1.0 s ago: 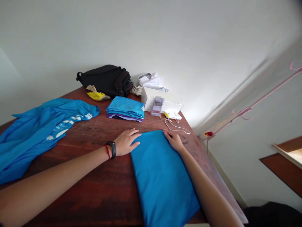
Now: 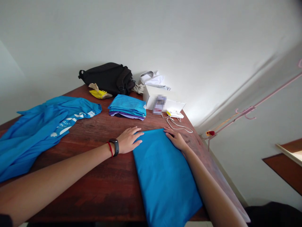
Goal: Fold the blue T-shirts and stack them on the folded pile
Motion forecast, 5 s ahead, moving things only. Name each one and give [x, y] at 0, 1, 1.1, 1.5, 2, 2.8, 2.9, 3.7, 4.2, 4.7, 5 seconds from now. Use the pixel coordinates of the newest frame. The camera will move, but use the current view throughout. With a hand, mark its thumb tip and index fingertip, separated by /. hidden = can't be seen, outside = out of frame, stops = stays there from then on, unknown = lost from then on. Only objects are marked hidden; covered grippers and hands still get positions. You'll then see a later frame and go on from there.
left hand: [142, 141]/[145, 134] [141, 140]/[144, 134] [141, 140]/[144, 134] [141, 141]/[145, 133] [142, 141]/[143, 130] [141, 142]/[145, 132] [141, 142]/[145, 132] [142, 142]/[143, 131] [142, 142]/[143, 132] [136, 135]/[135, 129] [135, 133]/[137, 131]

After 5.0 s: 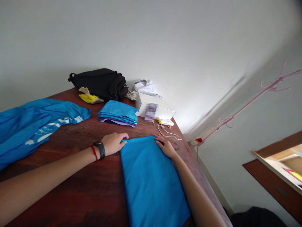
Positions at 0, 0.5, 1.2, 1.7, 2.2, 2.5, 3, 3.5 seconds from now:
blue T-shirt: [152, 180] [152, 179] [135, 170] stops
left hand: [126, 141]/[128, 138] [125, 138]/[126, 137] [121, 134]/[122, 125] [139, 204]/[151, 175] [136, 160]/[138, 146] [126, 142]/[126, 132] [128, 152]/[134, 140] [126, 144]/[129, 134]
right hand: [156, 142]/[153, 138] [156, 147]/[153, 138] [151, 150]/[151, 138] [146, 153]/[143, 141] [146, 154]/[144, 141] [147, 153]/[144, 141] [146, 152]/[144, 141] [149, 146]/[148, 137]

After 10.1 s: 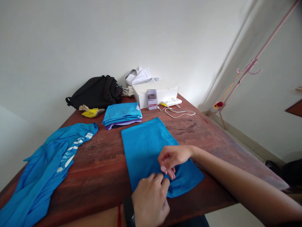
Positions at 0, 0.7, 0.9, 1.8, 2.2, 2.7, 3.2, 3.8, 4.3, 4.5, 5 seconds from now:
blue T-shirt: [153, 154] [155, 155] [155, 158] [151, 168] [151, 173] [154, 205] [150, 176] [149, 161] [152, 159] stops
left hand: [163, 199]/[168, 188] [166, 201]/[168, 189] [156, 211]/[162, 190] [133, 219]/[141, 206] [132, 220]/[140, 210] outside [121, 160]/[123, 158] [121, 147]/[125, 147] [129, 145]/[132, 138] [157, 154]/[157, 140] [157, 152]/[155, 139]
right hand: [162, 172]/[167, 175] [185, 195]/[181, 190] [181, 203]/[177, 189] [201, 178]/[187, 176] [203, 181]/[195, 179] [224, 194]/[214, 188] [169, 137]/[168, 137] [164, 131]/[164, 133] [162, 131]/[164, 132] [164, 131]/[164, 131] [154, 150]/[149, 137]

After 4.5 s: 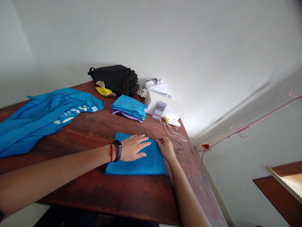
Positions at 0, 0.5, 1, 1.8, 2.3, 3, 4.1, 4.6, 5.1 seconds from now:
blue T-shirt: [137, 158] [137, 158] [137, 158] [137, 158] [137, 158] [137, 158] [137, 158] [137, 158] [140, 148]
left hand: [145, 154]/[150, 143] [145, 153]/[148, 142] [142, 152]/[145, 141] [132, 152]/[131, 133] [151, 191]/[161, 168] [161, 191]/[169, 173] [157, 182]/[166, 168] [158, 180]/[164, 162] [151, 161]/[155, 157]
right hand: [158, 139]/[157, 140] [144, 150]/[144, 137] [143, 148]/[145, 137] [147, 145]/[147, 136] [151, 143]/[149, 136] [157, 140]/[157, 139] [160, 139]/[159, 139] [159, 140]/[156, 141] [162, 143]/[158, 139]

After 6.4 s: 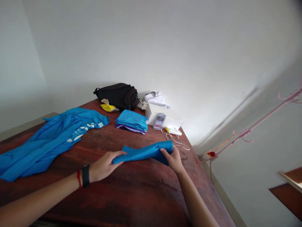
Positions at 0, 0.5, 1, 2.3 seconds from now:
blue T-shirt: [144, 153] [139, 126] [134, 119] [135, 119]
left hand: [124, 159]/[129, 154] [124, 105]/[125, 112] [129, 110]/[126, 109] [143, 119]/[140, 113]
right hand: [161, 148]/[162, 149] [156, 120]/[156, 121] unknown

